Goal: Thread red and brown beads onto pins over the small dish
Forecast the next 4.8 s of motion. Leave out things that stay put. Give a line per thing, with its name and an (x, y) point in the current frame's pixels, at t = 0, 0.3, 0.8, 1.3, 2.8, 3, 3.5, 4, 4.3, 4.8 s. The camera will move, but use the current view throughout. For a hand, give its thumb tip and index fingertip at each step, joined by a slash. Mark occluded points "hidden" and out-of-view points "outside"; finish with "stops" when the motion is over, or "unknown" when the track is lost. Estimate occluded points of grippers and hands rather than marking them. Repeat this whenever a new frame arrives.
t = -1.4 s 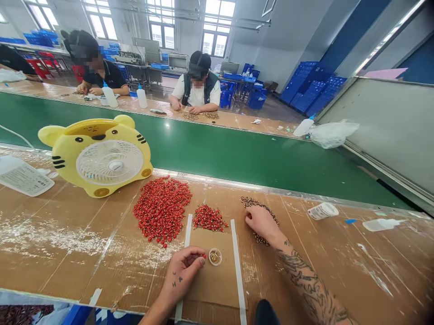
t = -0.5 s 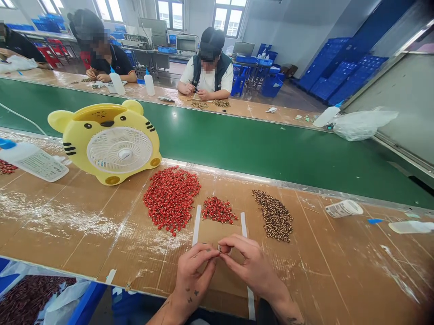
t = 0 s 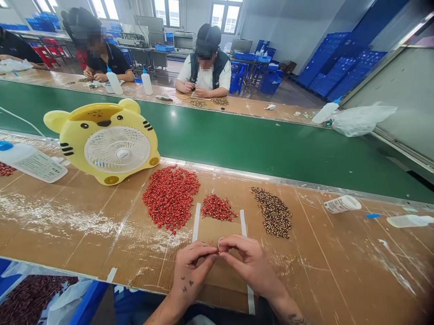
small red bead: (218, 253) (219, 254) (218, 248) (237, 216) hidden hidden hidden hidden hidden hidden
left hand: (216, 254)/(221, 254) (217, 257)/(220, 259) (217, 251)/(219, 253) (176, 234)/(178, 230) (219, 255)/(222, 254) (218, 251)/(220, 247) stops
right hand: (220, 253)/(218, 250) (221, 255)/(220, 251) (221, 254)/(220, 247) (241, 218)/(240, 214) (226, 237)/(225, 240) (226, 238)/(227, 241) (225, 241)/(229, 248) (227, 242)/(232, 249) (234, 241)/(236, 248) (229, 240)/(236, 250)

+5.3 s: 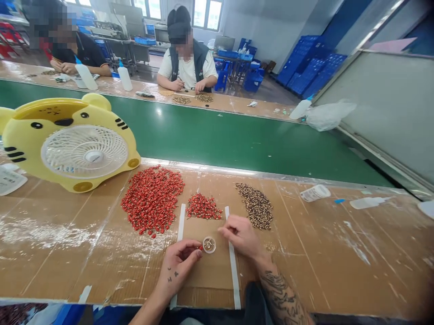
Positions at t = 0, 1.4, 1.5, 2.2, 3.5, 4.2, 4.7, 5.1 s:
small red bead: (201, 248) (206, 252) (205, 252) (205, 254) (204, 254) (219, 215) hidden hidden
left hand: (202, 250)/(204, 247) (202, 257)/(207, 254) (201, 257)/(206, 255) (202, 256)/(205, 256) (202, 256)/(202, 259) (155, 237)/(159, 236) (153, 246)/(156, 250) (155, 251)/(162, 254)
right hand: (223, 225)/(231, 234) (211, 250)/(208, 250) (209, 251)/(206, 252) (210, 255)/(204, 256) (207, 257)/(203, 259) (222, 214)/(220, 216) (221, 228)/(217, 228) (210, 239)/(212, 243)

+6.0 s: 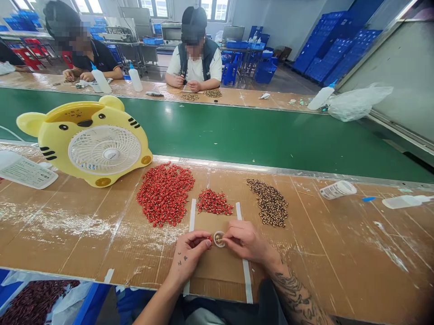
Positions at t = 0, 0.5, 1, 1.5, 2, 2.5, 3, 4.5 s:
small red bead: (211, 238) (212, 239) (213, 241) (213, 241) (212, 241) (212, 241) (212, 241) (223, 255)
small brown bead: hidden hidden hidden hidden hidden (253, 213) (239, 235) (225, 254)
left hand: (212, 241)/(212, 236) (213, 243)/(211, 241) (214, 243)/(213, 241) (214, 242)/(212, 240) (214, 243)/(212, 241) (213, 243)/(212, 241) (213, 244)/(212, 243) (221, 256)/(227, 258)
right hand: (225, 237)/(227, 242) (230, 237)/(231, 241) (228, 232)/(234, 242) (253, 207)/(251, 212) (260, 199)/(258, 203) (253, 213)/(254, 212) (241, 232)/(240, 231) (225, 253)/(222, 259)

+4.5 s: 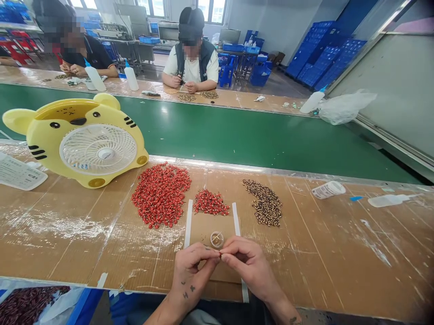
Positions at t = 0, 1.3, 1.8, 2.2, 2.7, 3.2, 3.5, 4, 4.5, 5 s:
small red bead: hidden hidden hidden (184, 232) (196, 228) (206, 237) stops
left hand: (218, 257)/(224, 258) (175, 229)/(178, 233) (176, 233)/(183, 236) (183, 234)/(186, 234) (197, 232)/(199, 230) (208, 240)/(208, 236) stops
right hand: (222, 253)/(219, 259) (227, 234)/(225, 233) (221, 234)/(220, 232) (218, 239)/(218, 242) (219, 236)/(220, 240) (218, 237)/(222, 242) (222, 237)/(226, 242) (222, 234)/(222, 238) (223, 230)/(232, 243) (240, 212)/(241, 219)

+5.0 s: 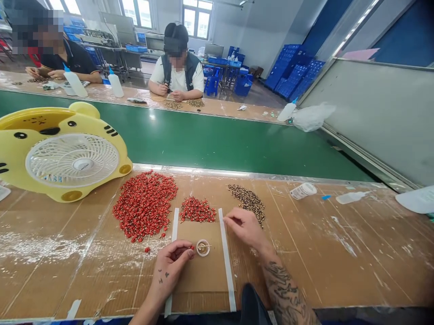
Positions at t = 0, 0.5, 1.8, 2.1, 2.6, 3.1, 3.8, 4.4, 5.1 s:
small red bead: (193, 248) (192, 247) (198, 263) (200, 266) (202, 281) (216, 265) (214, 211) hidden hidden
small brown bead: hidden hidden (200, 262) (202, 265) (204, 279) (218, 264) hidden hidden hidden
small red bead: (147, 250) (147, 250) (147, 250) (147, 250) (147, 250) (147, 250) (164, 250) (181, 250) (190, 247)
left hand: (194, 250)/(193, 247) (193, 250)/(192, 246) (201, 267)/(202, 264) (200, 267)/(204, 265) (199, 283)/(206, 286) (213, 271)/(218, 271) (151, 254)/(156, 254) (181, 248)/(179, 250) (190, 249)/(188, 246)
right hand: (224, 218)/(226, 225) (237, 210)/(235, 214) (206, 266)/(199, 267) (204, 267)/(199, 268) (203, 283)/(202, 286) (218, 267)/(213, 266) (216, 211)/(213, 211) (211, 247)/(209, 248) (208, 245)/(207, 248)

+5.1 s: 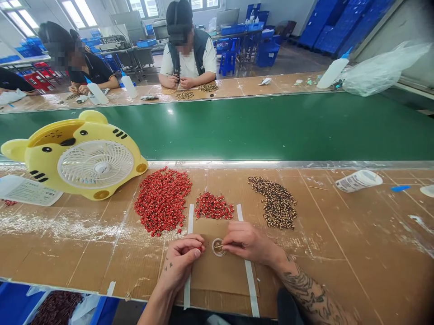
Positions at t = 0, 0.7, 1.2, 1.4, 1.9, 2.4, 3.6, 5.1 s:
left hand: (202, 252)/(201, 247) (205, 254)/(202, 248) (206, 248)/(207, 243) (205, 247)/(208, 243) (208, 249)/(211, 245) (210, 250)/(211, 246) (208, 248)/(209, 244) (205, 256)/(205, 257)
right hand: (222, 248)/(223, 249) (223, 245)/(228, 249) (223, 244)/(227, 249) (223, 244)/(227, 249) (228, 244)/(229, 249) (224, 244)/(227, 250) (270, 197)/(264, 199) (203, 257)/(202, 259)

